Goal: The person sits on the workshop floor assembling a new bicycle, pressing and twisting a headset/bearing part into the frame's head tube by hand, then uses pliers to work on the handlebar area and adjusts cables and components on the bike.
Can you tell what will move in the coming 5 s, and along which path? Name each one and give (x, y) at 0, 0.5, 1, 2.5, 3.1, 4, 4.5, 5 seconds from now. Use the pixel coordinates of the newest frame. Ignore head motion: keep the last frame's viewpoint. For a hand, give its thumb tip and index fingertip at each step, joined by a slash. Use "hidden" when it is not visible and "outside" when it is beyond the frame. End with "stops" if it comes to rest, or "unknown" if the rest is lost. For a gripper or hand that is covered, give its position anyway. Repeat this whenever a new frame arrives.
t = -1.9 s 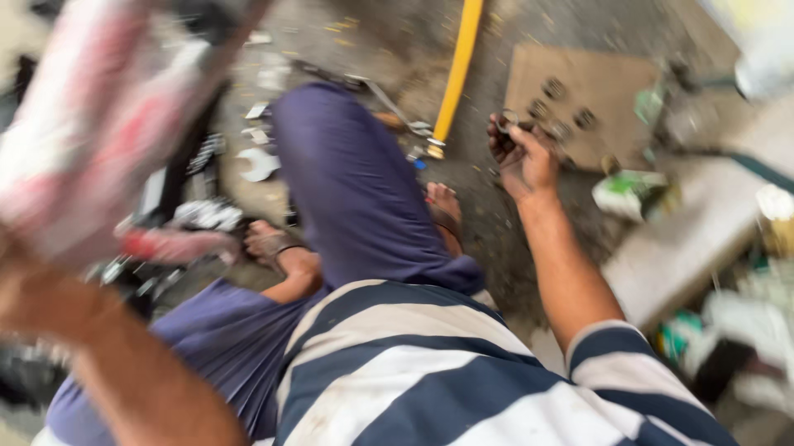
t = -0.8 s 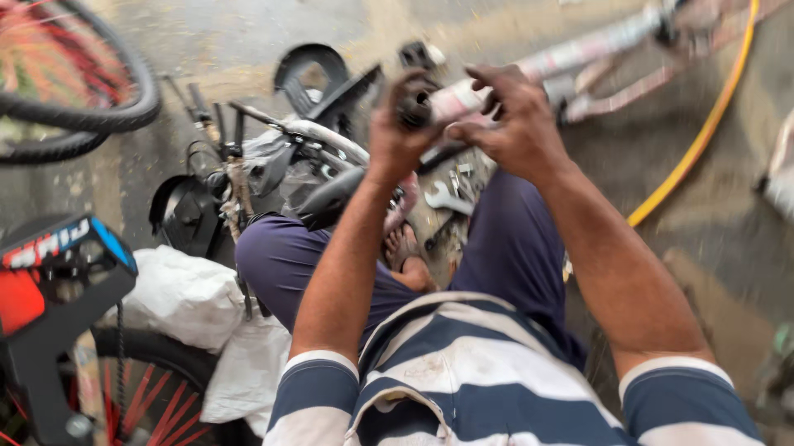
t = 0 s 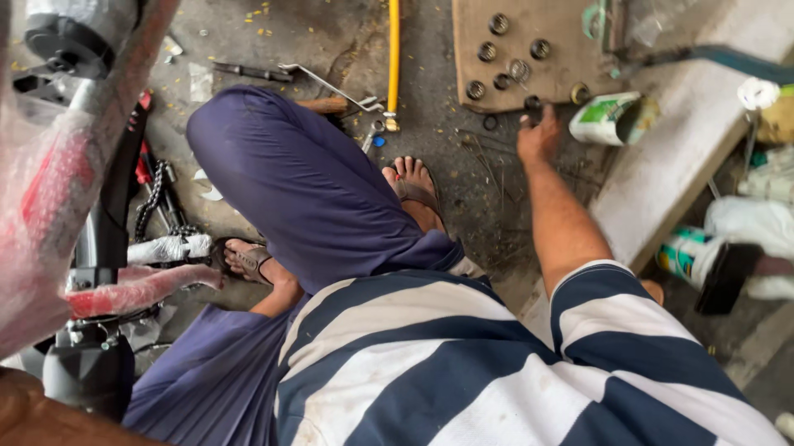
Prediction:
pink plastic-wrapped bicycle frame: (13, 134) outside outside outside outside outside outside outside
black threaded headset nut: (532, 105) (386, 61) outside outside outside outside stops
large silver double-ended spanner: (211, 188) (211, 188) (211, 188) (211, 188) (211, 188) (211, 188) (211, 188) (218, 174)
right hand: (517, 104)/(538, 86) (372, 68)/(376, 40) outside outside outside (229, 193)/(208, 167) (221, 175)/(211, 146) (228, 166)/(225, 142)

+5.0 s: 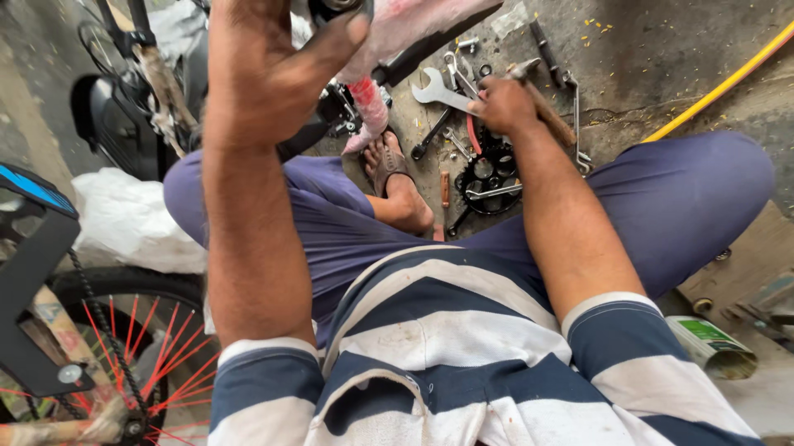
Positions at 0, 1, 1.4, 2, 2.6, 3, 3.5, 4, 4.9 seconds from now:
pink plastic-wrapped bicycle frame: (428, 19) outside outside outside outside outside outside stops
red pliers with black grips: hidden outside outside (454, 17) (485, 83) (470, 77) (501, 136) (505, 110) (502, 115)
left hand: (387, 32)/outside (383, 8)/outside outside (373, 18)/outside (379, 3)/outside (377, 14)/outside (505, 153)/(516, 133) (483, 161)/(484, 114) (428, 139)/(421, 112)
right hand: (463, 100)/(477, 82) (422, 6)/outside outside (456, 1)/outside (475, 39)/outside (481, 76)/(487, 72) (516, 123)/(557, 63) (477, 188)/(486, 146) (508, 167)/(499, 182)

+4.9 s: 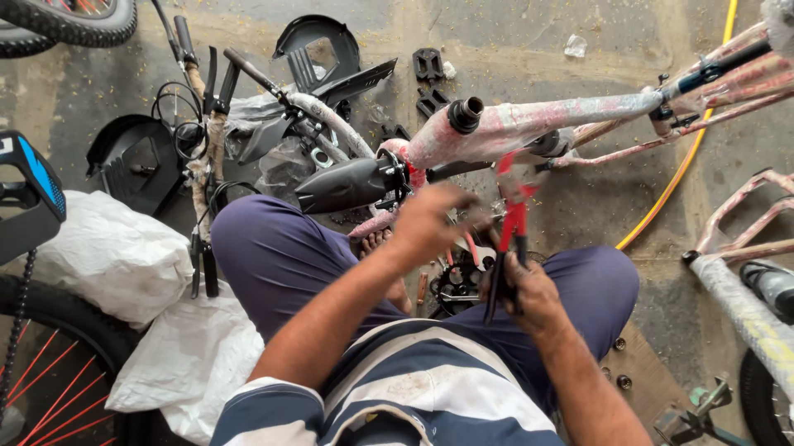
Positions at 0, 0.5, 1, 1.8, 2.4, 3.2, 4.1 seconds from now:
pink plastic-wrapped bicycle frame: (564, 118) (568, 114) (568, 114) (562, 112) (553, 116) (561, 100) (552, 110)
red pliers with black grips: (512, 221) (517, 128) (511, 145) (509, 147) (502, 154) (430, 265) (430, 265)
large silver double-ended spanner: (447, 228) (447, 228) (447, 228) (447, 228) (447, 228) (434, 214) (450, 219)
left hand: (478, 216)/(472, 201) (421, 182)/(416, 144) (420, 189)/(410, 154) (419, 190)/(412, 150) (419, 183)/(411, 137) (478, 115)/(466, 54) (454, 164)/(432, 97)
right hand: (511, 257)/(500, 270) (522, 171)/(529, 141) (514, 194)/(527, 178) (514, 196)/(524, 175) (500, 212)/(510, 181) (435, 226)/(441, 218) (454, 235)/(455, 226)

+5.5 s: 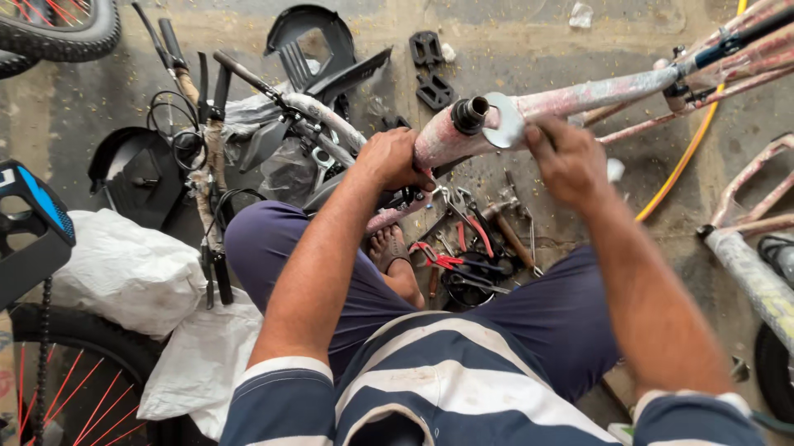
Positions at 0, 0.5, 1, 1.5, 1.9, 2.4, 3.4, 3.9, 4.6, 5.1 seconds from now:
pink plastic-wrapped bicycle frame: (571, 102) (568, 101) (582, 97) (577, 101) (601, 96) (571, 92) (599, 97) (597, 96) (546, 112) (475, 128)
large silver double-ended spanner: (552, 142) (517, 170) (539, 103) (559, 150) (531, 71) (554, 125) (528, 79) (543, 107) (460, 253) (436, 241)
left hand: (429, 189)/(419, 149) (431, 186)/(417, 148) (431, 187)/(413, 150) (430, 187)/(414, 150) (427, 188)/(415, 148) (428, 186)/(414, 148) (427, 187)/(412, 146) (427, 190)/(414, 148) (422, 175)/(400, 134) (187, 190)/(180, 193)
right hand: (522, 129)/(523, 126) (509, 156)/(515, 146) (502, 108)/(511, 96) (527, 122)/(528, 129) (493, 76)/(500, 81) (504, 126)/(530, 119) (495, 104)/(494, 77) (503, 116)/(512, 94) (446, 207)/(450, 208) (428, 235)/(437, 228)

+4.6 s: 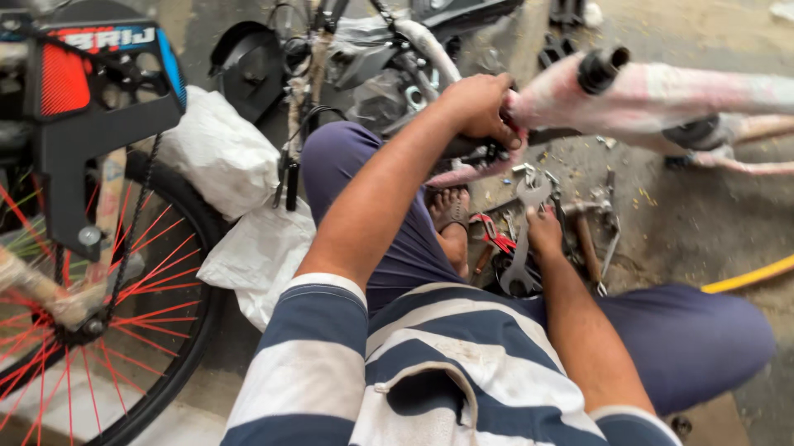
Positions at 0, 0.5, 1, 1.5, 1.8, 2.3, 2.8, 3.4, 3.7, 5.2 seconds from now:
pink plastic-wrapped bicycle frame: (701, 99) (599, 98) (599, 98) (599, 98) (599, 98) (599, 98) (599, 98) (684, 92) (674, 95) (691, 89)
large silver double-ended spanner: (525, 238) (504, 214) stops
wrapped handlebar with stem and brake cables: (310, 68) (310, 68) (311, 43) (312, 51) (304, 33) outside outside outside outside outside
left hand: (515, 139)/(507, 87) (282, 88)/(276, 90) (298, 76)/(292, 89) (308, 104)/(302, 95) (291, 127)/(294, 119) outside outside (637, 66)/(641, 25) (631, 68)/(632, 33) (676, 49)/(662, 7)
right hand: (528, 184)/(532, 188) (498, 209)/(510, 205) (533, 248)/(546, 240) (524, 246)/(535, 231) (521, 237)/(530, 221) (623, 72)/(631, 29) outside outside outside outside

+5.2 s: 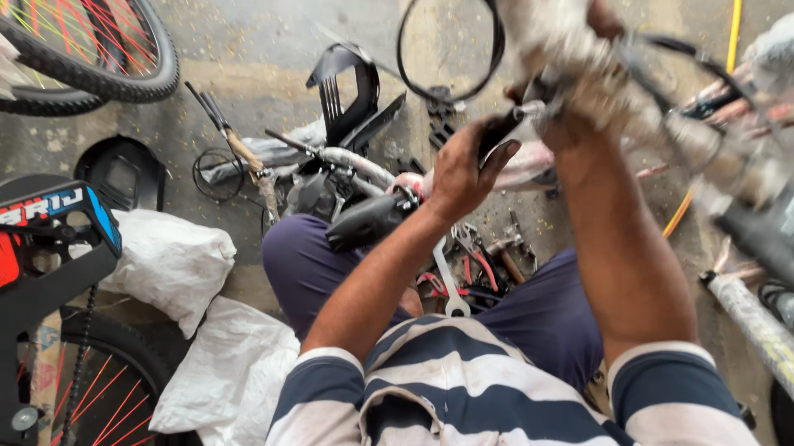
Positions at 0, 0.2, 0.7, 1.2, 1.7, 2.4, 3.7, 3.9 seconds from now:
pink plastic-wrapped bicycle frame: (533, 164) (530, 165) (553, 159) (536, 164) (544, 166) (593, 154) outside outside
wrapped handlebar with stem and brake cables: (571, 62) (562, 70) (530, 56) (540, 89) (545, 96) (482, 91) (578, 103) (578, 103)
wooden-handled hammer: (510, 263) (510, 263) (510, 263) (510, 263) (510, 263) hidden (716, 175) outside
left hand: (514, 147)/(497, 124) (512, 138)/(500, 127) (506, 133)/(493, 121) (510, 154)/(492, 130) (502, 159)/(481, 131) (465, 179)/(445, 147) (556, 235)/(534, 182) (536, 104)/(505, 80)
right hand: (604, 32)/(533, 41) (611, 30)/(533, 46) outside outside/(555, 23) (644, 48)/(573, 59) (569, 243)/(546, 247) (684, 190)/(693, 183) (785, 109)/(792, 105)

